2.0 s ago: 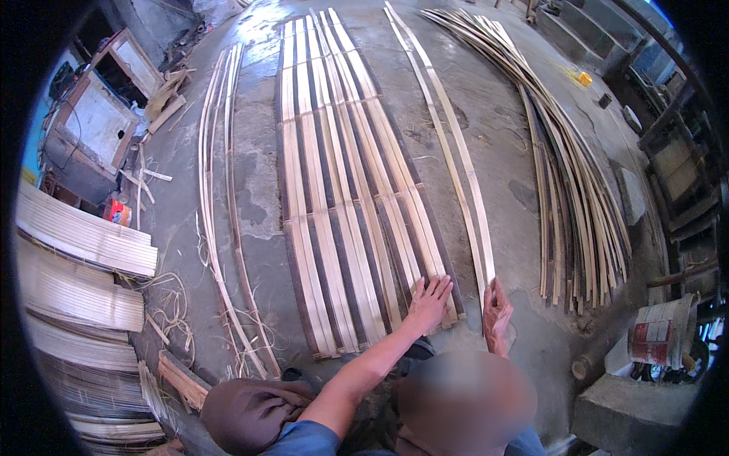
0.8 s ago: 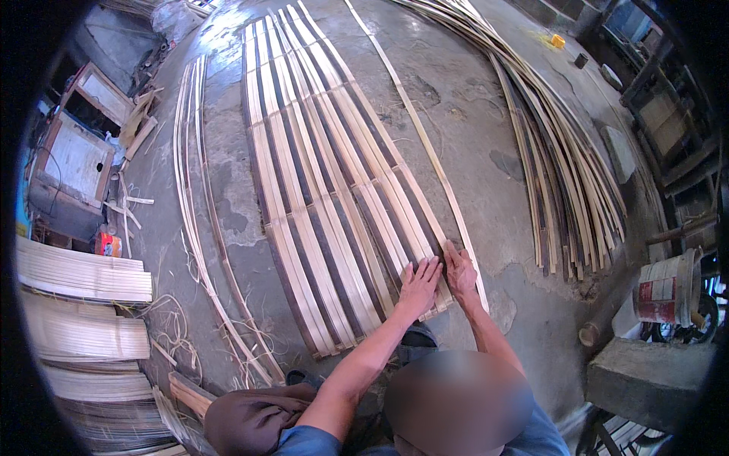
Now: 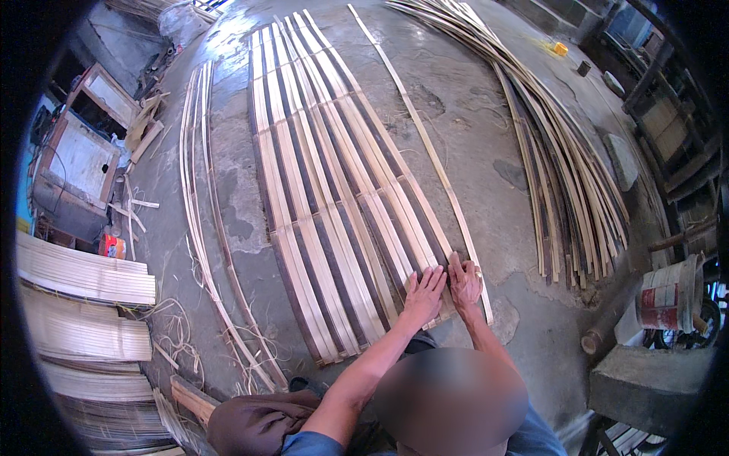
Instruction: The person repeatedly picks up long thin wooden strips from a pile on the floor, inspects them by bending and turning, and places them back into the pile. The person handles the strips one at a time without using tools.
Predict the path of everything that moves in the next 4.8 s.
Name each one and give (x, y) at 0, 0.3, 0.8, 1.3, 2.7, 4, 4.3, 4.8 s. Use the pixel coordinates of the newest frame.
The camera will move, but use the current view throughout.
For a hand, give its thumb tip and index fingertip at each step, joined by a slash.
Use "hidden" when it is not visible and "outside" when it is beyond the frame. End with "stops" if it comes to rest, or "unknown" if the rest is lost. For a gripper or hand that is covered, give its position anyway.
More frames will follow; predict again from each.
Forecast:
pale bamboo strip: (426, 139) (421, 139) (424, 132) (392, 139) (373, 133) hidden hidden hidden
dark bamboo strip bundle: (193, 209) (193, 209) (193, 209) (193, 209) (193, 209) (242, 261) stops
tied bamboo strip bundle: (215, 209) (215, 209) (215, 209) (215, 209) (215, 209) (245, 255) (245, 257) (241, 260)
left hand: (439, 302)/(444, 273) (439, 301)/(443, 274) (440, 300)/(445, 275) (438, 299)/(446, 274) (214, 275)/(211, 276) (250, 326)/(256, 334) stops
right hand: (451, 269)/(455, 255) (469, 275)/(480, 260) (488, 281)/(493, 271) (468, 263)/(471, 252) (455, 233)/(452, 223) (285, 355)/(287, 356) (284, 355)/(286, 359) (273, 365)/(278, 358)

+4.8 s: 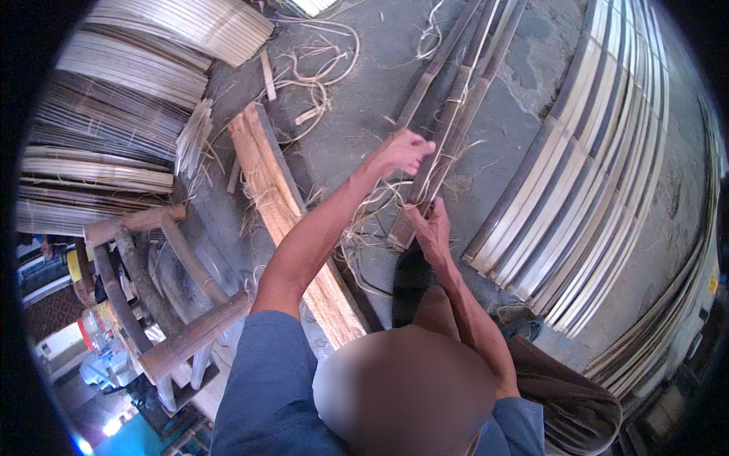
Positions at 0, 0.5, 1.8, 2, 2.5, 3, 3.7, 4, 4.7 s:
dark bamboo strip bundle: (461, 82) (455, 82) (459, 94) (459, 90) (455, 72) (458, 63) (499, 8) (518, 11) (488, 50)
thin bamboo strip bundle: (429, 75) (432, 82) (445, 102) (445, 97) (445, 80) (456, 43) (499, 4) stops
tied bamboo strip bundle: (482, 85) (476, 85) (478, 98) (478, 94) (475, 77) (480, 69) (493, 75) stops
bamboo fibre tie: (454, 101) (448, 99) (455, 110) (455, 106) (444, 104) (455, 106) (492, 80) (506, 78) (481, 86)
left hand: (432, 146)/(429, 154) (408, 146)/(397, 139) (429, 157)/(429, 156) (429, 155)/(429, 152) (418, 154)/(419, 152) (384, 136)/(378, 130) (436, 207)/(434, 220) (445, 197)/(439, 208) (363, 226)/(372, 222)
right hand: (411, 205)/(419, 202) (400, 208)/(401, 202) (426, 203)/(411, 209) (427, 199)/(410, 205) (442, 184)/(445, 192) (420, 170)/(423, 172) (485, 116)/(461, 123) (499, 111)/(474, 119) (477, 106)/(456, 108)

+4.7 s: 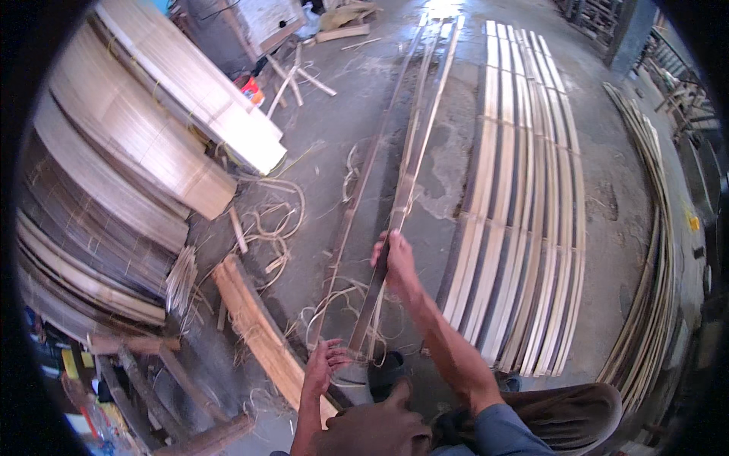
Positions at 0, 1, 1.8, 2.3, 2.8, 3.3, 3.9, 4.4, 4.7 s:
dark bamboo strip bundle: (408, 171) (371, 171) (392, 199) (361, 206) (371, 216) (390, 199) (403, 191) (406, 140) (283, 147)
bamboo fibre tie: (400, 211) (355, 200) (375, 223) (343, 243) hidden hidden hidden hidden hidden
left hand: (335, 345)/(342, 341) (232, 324)/(210, 311) (274, 196)/(266, 180) (231, 324)/(233, 320) (261, 382)/(258, 375) (352, 276)/(357, 295) (366, 359)/(355, 356) (363, 359)/(368, 366) (362, 355)/(359, 363)
right hand: (397, 231)/(382, 237) (274, 238)/(303, 243) (301, 227)/(301, 250) (282, 270)/(293, 270) (347, 253)/(341, 252) (347, 342)/(341, 345) (393, 194)/(388, 201) (398, 142)/(381, 164) (267, 201)/(281, 232)

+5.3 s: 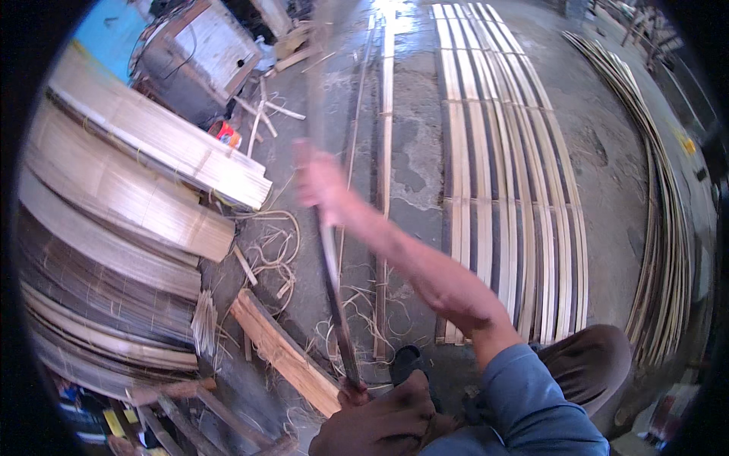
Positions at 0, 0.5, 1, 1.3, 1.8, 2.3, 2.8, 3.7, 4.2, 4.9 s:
dark bamboo strip bundle: (316, 160) (363, 204) (367, 175) (309, 181) (257, 231) (369, 214) (394, 223) (371, 228) (371, 289) (399, 298)
left hand: (340, 376)/(356, 377) (354, 275)/(368, 290) (375, 330)/(382, 339) (368, 332)/(374, 338) (347, 337)/(359, 339) (364, 305)/(369, 311) (395, 351)/(402, 365) (385, 330)/(388, 331) (385, 313)/(384, 326) (399, 317)/(411, 330)
right hand: (294, 162)/(294, 188) (361, 244)/(351, 254) (364, 147)/(352, 169) (276, 195)/(293, 220) (239, 224)/(249, 234) (363, 259)/(360, 275) (394, 146)/(383, 163) (350, 185)/(354, 205) (367, 250)/(360, 266) (370, 223)/(376, 243)

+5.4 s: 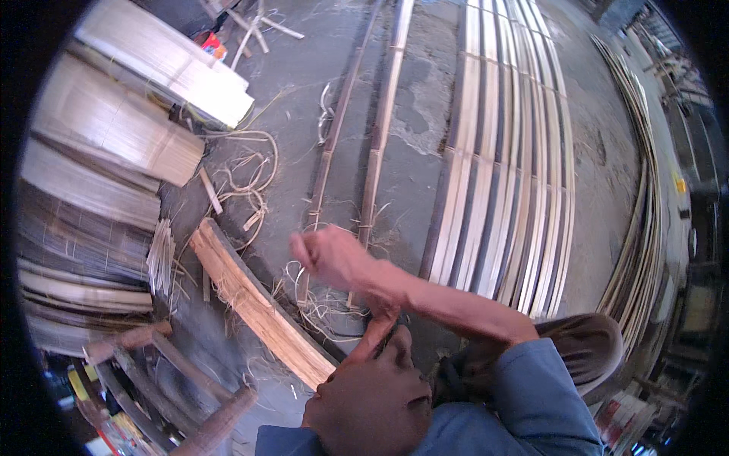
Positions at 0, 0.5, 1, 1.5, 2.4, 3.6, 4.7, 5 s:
dark bamboo strip bundle: (359, 291) (374, 237) (358, 180) (349, 140) (417, 109) (629, 165) (583, 197) (582, 195)
bamboo fibre tie: hidden hidden hidden hidden hidden (619, 199) (565, 237) (570, 233)
left hand: (385, 273)/(387, 280) (370, 248)/(385, 268) (320, 207)/(332, 207) (352, 258)/(363, 267) (363, 323)/(362, 321) (629, 169)/(616, 172) (551, 291)/(549, 296) (552, 285)/(549, 290)
right hand: (293, 238)/(314, 254) (420, 170)/(401, 179) (349, 231)/(348, 241) (389, 182)/(380, 176) (420, 71)/(412, 80) (571, 297)/(572, 297) (573, 233)/(564, 238) (576, 237)/(568, 235)

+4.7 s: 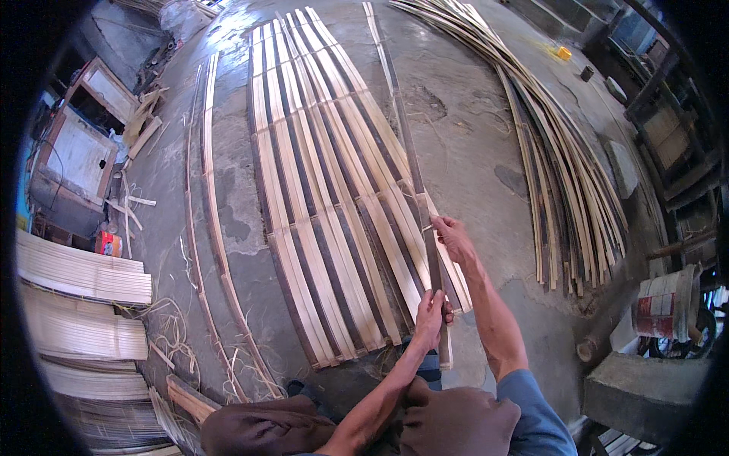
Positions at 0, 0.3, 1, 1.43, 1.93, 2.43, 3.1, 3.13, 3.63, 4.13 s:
dark bamboo strip bundle: (416, 177) (409, 178) (406, 175) (402, 179) (400, 177) (404, 179) (408, 179) (408, 175) (395, 181) (424, 176)
bamboo fibre tie: (429, 226) (427, 221) (425, 224) (421, 227) (417, 233) (428, 246) (425, 227) (458, 243) (224, 266) hidden
left hand: (442, 291)/(446, 294) (433, 287)/(439, 291) (429, 287)/(436, 290) (430, 287)/(437, 290) (426, 285)/(430, 288) (429, 286)/(431, 291) (434, 287)/(436, 291) (434, 285)/(435, 290) (428, 285)/(432, 292) (459, 285)/(463, 290)
right hand: (434, 216)/(431, 227) (434, 220)/(428, 223) (433, 220)/(434, 235) (433, 215)/(438, 222) (430, 235)/(435, 237) (442, 255)/(444, 252) (416, 236)/(418, 234) (413, 234)/(414, 233) (329, 242)/(328, 235) (450, 318)/(465, 296)

